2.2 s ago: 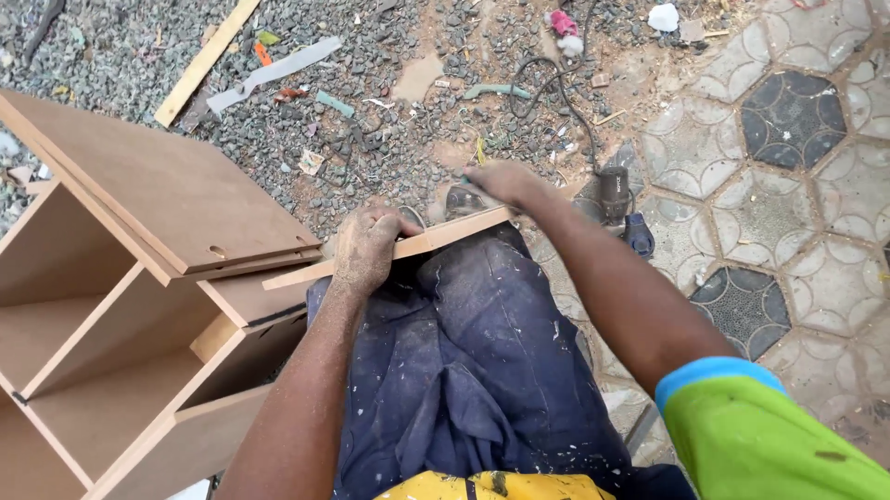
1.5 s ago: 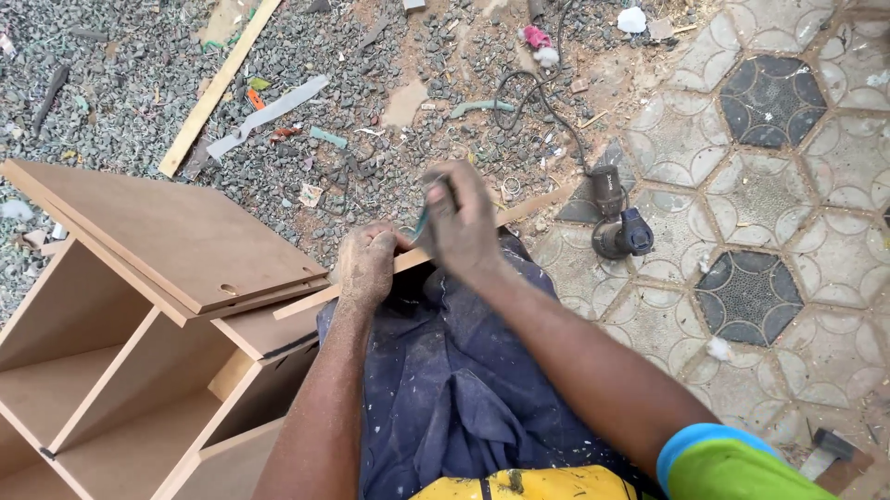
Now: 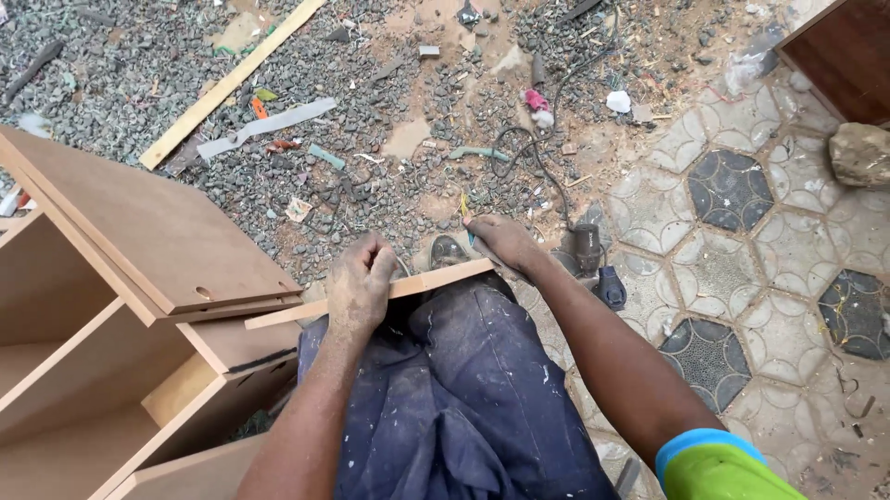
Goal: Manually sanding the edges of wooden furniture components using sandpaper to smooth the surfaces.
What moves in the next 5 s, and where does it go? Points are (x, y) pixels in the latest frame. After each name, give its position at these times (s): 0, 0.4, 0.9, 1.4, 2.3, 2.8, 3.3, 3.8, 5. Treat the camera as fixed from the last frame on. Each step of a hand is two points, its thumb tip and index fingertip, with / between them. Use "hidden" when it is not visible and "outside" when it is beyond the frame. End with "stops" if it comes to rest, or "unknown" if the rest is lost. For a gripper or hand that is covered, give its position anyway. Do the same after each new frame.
MDF door panel with hinge holes: (403, 287) (424, 280) (395, 260) (380, 243) (389, 231) (402, 223) (389, 245) (400, 249) (400, 263)
folded teal-backed sandpaper: (477, 243) (447, 280) (452, 250) (422, 218) (444, 154) (467, 158) (458, 200) (451, 203) (455, 215)
left hand: (391, 254)/(392, 266) (407, 248)/(400, 268) (346, 225)/(358, 232) (335, 178)/(341, 196) (360, 128)/(371, 161) (380, 155)/(384, 168) (355, 202)/(364, 204) (368, 204)/(373, 216) (380, 212)/(374, 216)
right hand: (468, 223)/(468, 232) (397, 236)/(404, 255) (434, 237)/(447, 248) (421, 199)/(422, 195) (457, 139)/(457, 132) (482, 134)/(475, 144) (446, 188)/(453, 184) (448, 182)/(465, 188) (466, 243)/(444, 222)

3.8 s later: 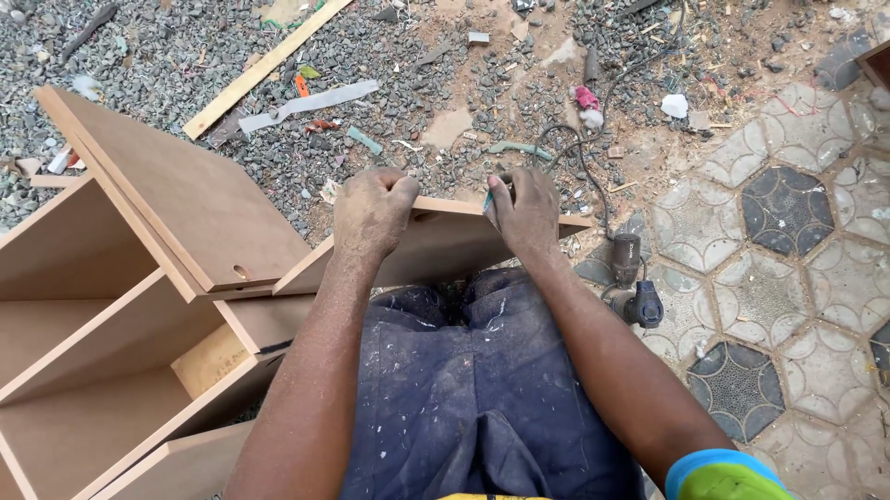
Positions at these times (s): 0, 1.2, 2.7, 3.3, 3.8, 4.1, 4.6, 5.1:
MDF door panel with hinge holes: (438, 243) (434, 257) (442, 260) (453, 259) (438, 259) (444, 256) (434, 242) (436, 240)
folded teal-backed sandpaper: (491, 200) (494, 213) (504, 216) (519, 222) (466, 219) (523, 207) (423, 156) (469, 219)
left hand: (410, 195)/(412, 207) (419, 203)/(412, 208) (417, 221)/(417, 209) (423, 236)/(414, 195) (421, 219)/(419, 184) (447, 196)/(429, 184) (390, 132)/(400, 157) (398, 133)/(395, 155)
right hand: (491, 178)/(507, 186) (503, 242)/(482, 218) (516, 224)/(487, 210) (530, 240)/(488, 213) (483, 255)/(451, 226) (506, 224)/(525, 203) (427, 158)/(434, 143) (434, 215)/(428, 187)

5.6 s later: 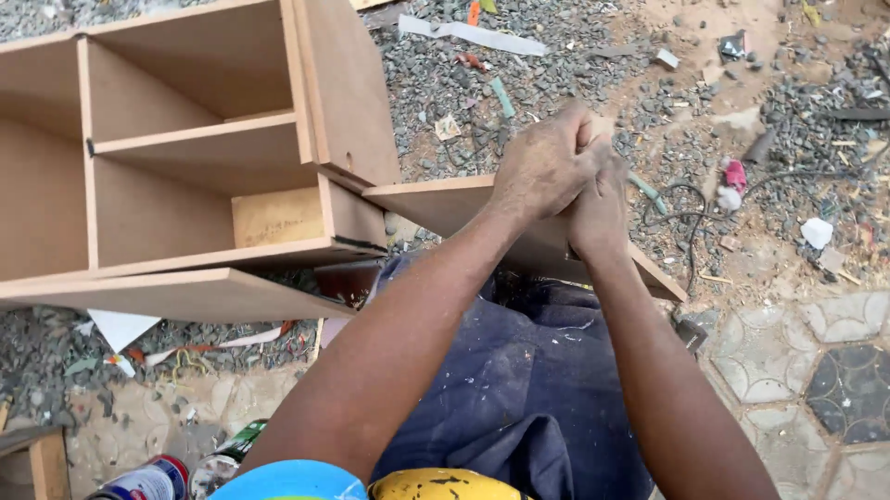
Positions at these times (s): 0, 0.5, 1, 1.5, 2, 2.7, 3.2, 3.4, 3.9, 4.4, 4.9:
MDF door panel with hinge holes: (535, 243) (522, 255) (516, 244) (542, 249) (535, 242) (522, 252) (538, 250) (535, 248) (559, 242) (554, 232) (548, 243)
folded teal-backed sandpaper: (572, 247) (555, 225) (539, 202) (571, 236) hidden hidden (620, 247) (618, 238) (616, 212) (578, 198) (596, 211)
left hand: (603, 143)/(577, 150) (578, 145)/(564, 162) (536, 130)/(523, 156) (561, 137)/(540, 151) (552, 145)/(532, 171) (542, 244)/(530, 251) (550, 233)/(544, 241) (569, 229)/(548, 236) (552, 210)/(546, 225) (543, 207)/(530, 215) (525, 214)/(506, 219)
right hand: (579, 161)/(578, 146) (575, 140)/(565, 145) (571, 157)/(568, 158) (526, 181)/(505, 187) (580, 185)/(572, 178) (595, 226)/(587, 228) (623, 209)/(615, 218) (666, 202)/(657, 213) (662, 201)/(645, 201) (614, 182)/(607, 186) (625, 183)/(615, 189)

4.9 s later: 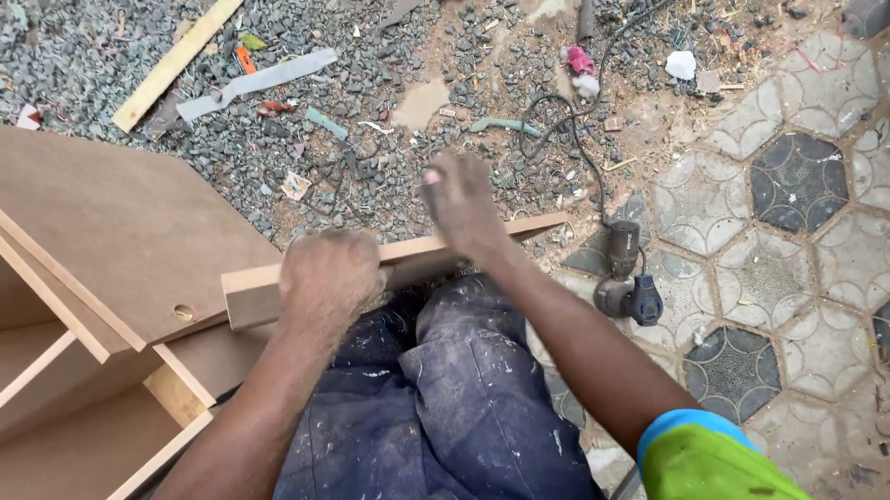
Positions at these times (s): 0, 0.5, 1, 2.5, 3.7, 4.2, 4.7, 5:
MDF door panel with hinge holes: (400, 264) (397, 267) (408, 273) (394, 271) (386, 264) (397, 277) (397, 293) (399, 299)
folded teal-backed sandpaper: (432, 201) (441, 200) (469, 236) (509, 215) (486, 200) (566, 222) (558, 244) (570, 245)
left hand: (359, 251)/(343, 268) (373, 283)/(348, 284) (376, 284)/(360, 287) (451, 244)/(447, 255) (443, 233)/(441, 244) (448, 248)/(446, 254) (483, 257)/(473, 271) (480, 276)/(477, 285)
right hand: (437, 162)/(441, 165) (431, 188)/(446, 183) (480, 229)/(465, 228) (527, 267)/(517, 229) (490, 260)/(503, 202) (545, 250)/(564, 212) (547, 273)/(550, 233) (550, 270)/(552, 238)

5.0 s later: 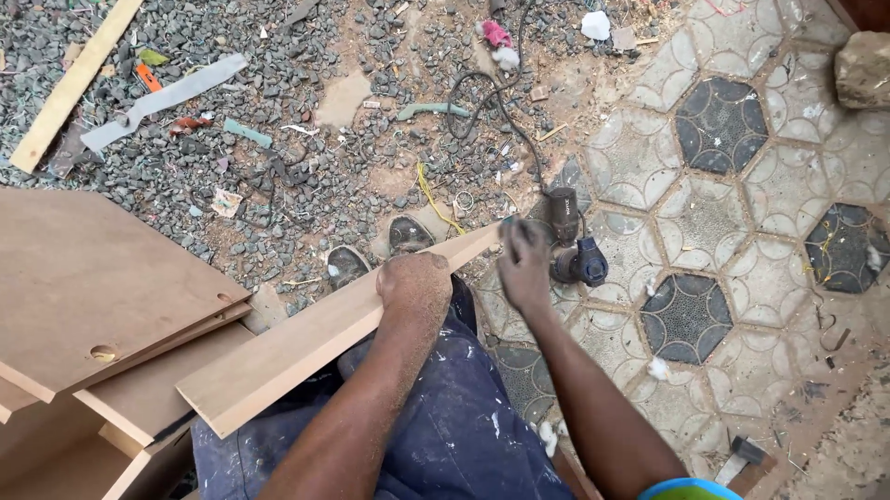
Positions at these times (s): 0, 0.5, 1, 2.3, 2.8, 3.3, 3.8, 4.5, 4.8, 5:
MDF door panel with hinge holes: (348, 317) (336, 322) (331, 332) (342, 329) (336, 327) (342, 317) (338, 329) (338, 328) (337, 330) (343, 323)
folded teal-backed sandpaper: (512, 233) (498, 199) (447, 226) (496, 205) (474, 215) (520, 250) (502, 238) (448, 251) (456, 234) (500, 211)
left hand: (427, 279)/(427, 288) (422, 285)/(423, 299) (420, 298)/(420, 312) (419, 297)/(416, 310) (421, 298)/(420, 311) (422, 304)/(415, 312) (419, 293)/(417, 307) stops
right hand: (494, 262)/(495, 229) (482, 191)/(500, 186) (465, 192)/(467, 194) (492, 184)/(496, 187) (469, 220)/(469, 220) (550, 230)/(550, 227) (524, 210)/(529, 220) (465, 211)/(468, 211) (475, 202)/(474, 207) (499, 188)/(498, 195)

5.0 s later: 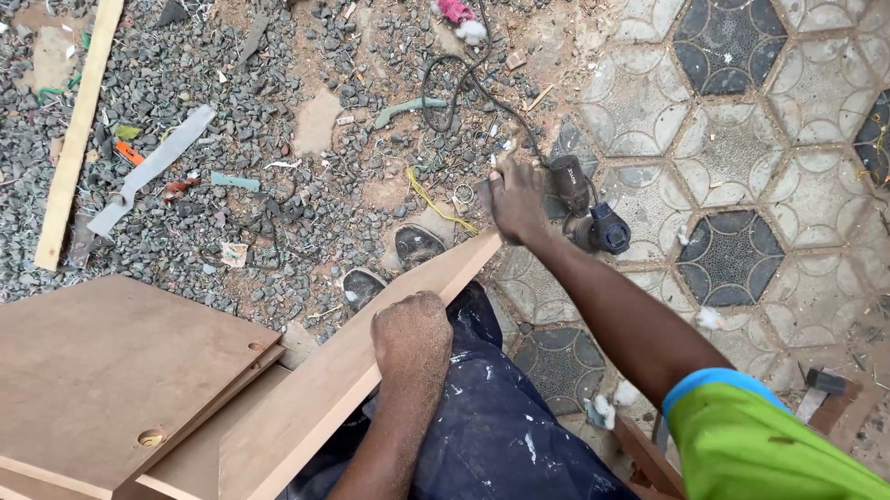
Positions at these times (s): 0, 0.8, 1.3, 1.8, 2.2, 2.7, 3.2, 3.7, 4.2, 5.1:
MDF door panel with hinge holes: (350, 361) (350, 352) (347, 347) (297, 432) (293, 429) (340, 325) (287, 322) (259, 368) (263, 392) (300, 357)
folded teal-backed sandpaper: (488, 199) (521, 195) (480, 185) (380, 279) (311, 414) (427, 266) (436, 215) (377, 265) (363, 273) (287, 268)
left hand: (422, 312)/(425, 325) (426, 303)/(428, 317) (421, 340)/(391, 347) (209, 437)/(237, 459) (129, 409)/(203, 420) outside/(113, 451) (109, 326)/(200, 327) (100, 350)/(185, 343) (120, 331)/(126, 308) (233, 289)/(259, 273)
right hand: (480, 176)/(482, 181) (527, 175)/(527, 175) (471, 177)/(477, 177) (380, 296)/(374, 271) (233, 384)/(242, 366) (382, 224)/(393, 216) (392, 173)/(406, 167) (292, 245)/(319, 223) (311, 295)/(320, 277) (194, 209)/(231, 172)

